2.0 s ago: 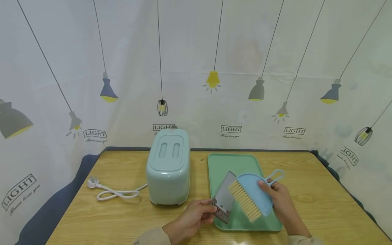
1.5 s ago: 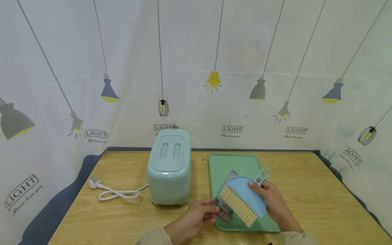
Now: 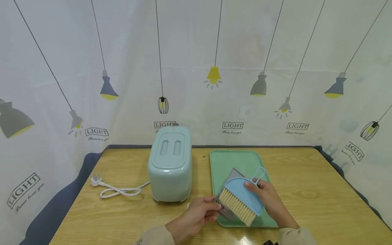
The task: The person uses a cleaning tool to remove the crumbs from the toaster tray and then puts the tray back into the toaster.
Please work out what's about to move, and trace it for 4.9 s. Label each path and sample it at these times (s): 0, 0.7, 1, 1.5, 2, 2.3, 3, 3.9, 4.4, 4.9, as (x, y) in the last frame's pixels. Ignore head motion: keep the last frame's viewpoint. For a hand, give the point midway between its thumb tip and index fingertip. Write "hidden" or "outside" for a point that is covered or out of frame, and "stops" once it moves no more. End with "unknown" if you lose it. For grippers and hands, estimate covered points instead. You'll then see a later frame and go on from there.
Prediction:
gray metal crumb tray: (227, 193) (228, 197) (229, 199) (229, 200) (229, 201) (230, 202) (229, 202) (228, 201) stops
light blue hand brush: (242, 199) (244, 195) (246, 193) (248, 190) (249, 188) (250, 187) (252, 185) (255, 185) (258, 188) (261, 187)
left hand: (220, 197) (221, 200) (221, 201) (221, 202) (221, 204) (221, 205) (220, 206) (220, 207) (220, 206) (219, 203)
right hand: (246, 182) (248, 180) (249, 178) (254, 178) (255, 174) (256, 173) (258, 171) (261, 172) (262, 174) (267, 172)

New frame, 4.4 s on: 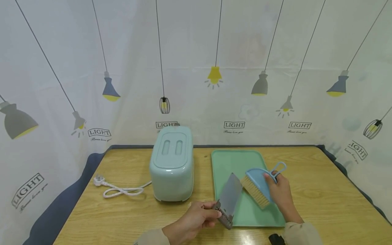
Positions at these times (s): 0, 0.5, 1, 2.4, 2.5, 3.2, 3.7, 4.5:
light blue hand brush: (260, 187) (263, 186) (269, 187) (251, 193) (250, 193) (244, 200) (243, 203) (243, 203)
left hand: (222, 206) (221, 203) (222, 204) (222, 202) stops
right hand: (264, 174) (269, 171) (276, 173) (257, 176) (257, 177) (249, 180) (248, 183) (247, 184)

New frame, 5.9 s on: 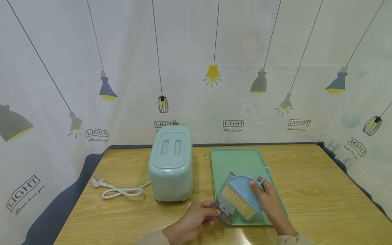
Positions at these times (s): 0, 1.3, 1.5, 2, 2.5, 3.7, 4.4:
light blue hand brush: (244, 195) (249, 186) (250, 186) (251, 184) (255, 185) (265, 187) (275, 187)
right hand: (251, 182) (256, 176) (257, 176) (258, 174) (261, 175) (272, 176) (285, 175)

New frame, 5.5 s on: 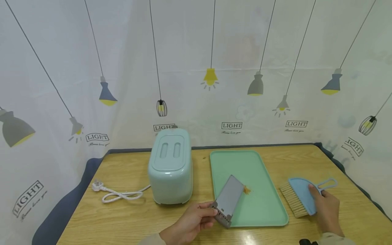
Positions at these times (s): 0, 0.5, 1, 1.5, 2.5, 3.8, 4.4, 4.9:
gray metal crumb tray: (228, 200) (230, 202) (229, 202) (230, 203) (227, 207) (205, 221) (188, 227) (175, 232)
left hand: (217, 202) (219, 204) (218, 204) (218, 205) (215, 210) (191, 229) (174, 237) (165, 242)
right hand: (312, 183) (315, 188) (318, 194) (322, 195) (317, 179) (252, 155) (228, 152) (213, 152)

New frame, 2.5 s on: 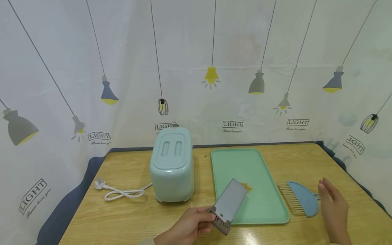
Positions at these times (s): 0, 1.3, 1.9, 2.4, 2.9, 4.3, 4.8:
gray metal crumb tray: (228, 205) (206, 219) (189, 224) (177, 229) hidden hidden hidden
left hand: (216, 208) (192, 227) (176, 234) (167, 240) unknown
right hand: (318, 178) (253, 154) (229, 151) (215, 151) (201, 154) (175, 169) (175, 170)

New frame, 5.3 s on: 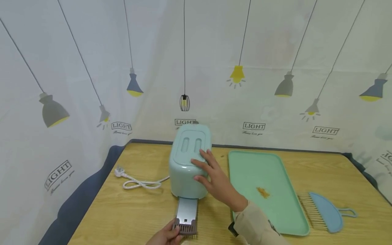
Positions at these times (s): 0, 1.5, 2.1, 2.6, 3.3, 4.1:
gray metal crumb tray: (187, 215) (188, 201) (187, 199) (186, 198) hidden hidden
left hand: (183, 217) (186, 197) (184, 195) (186, 196) (191, 200) unknown

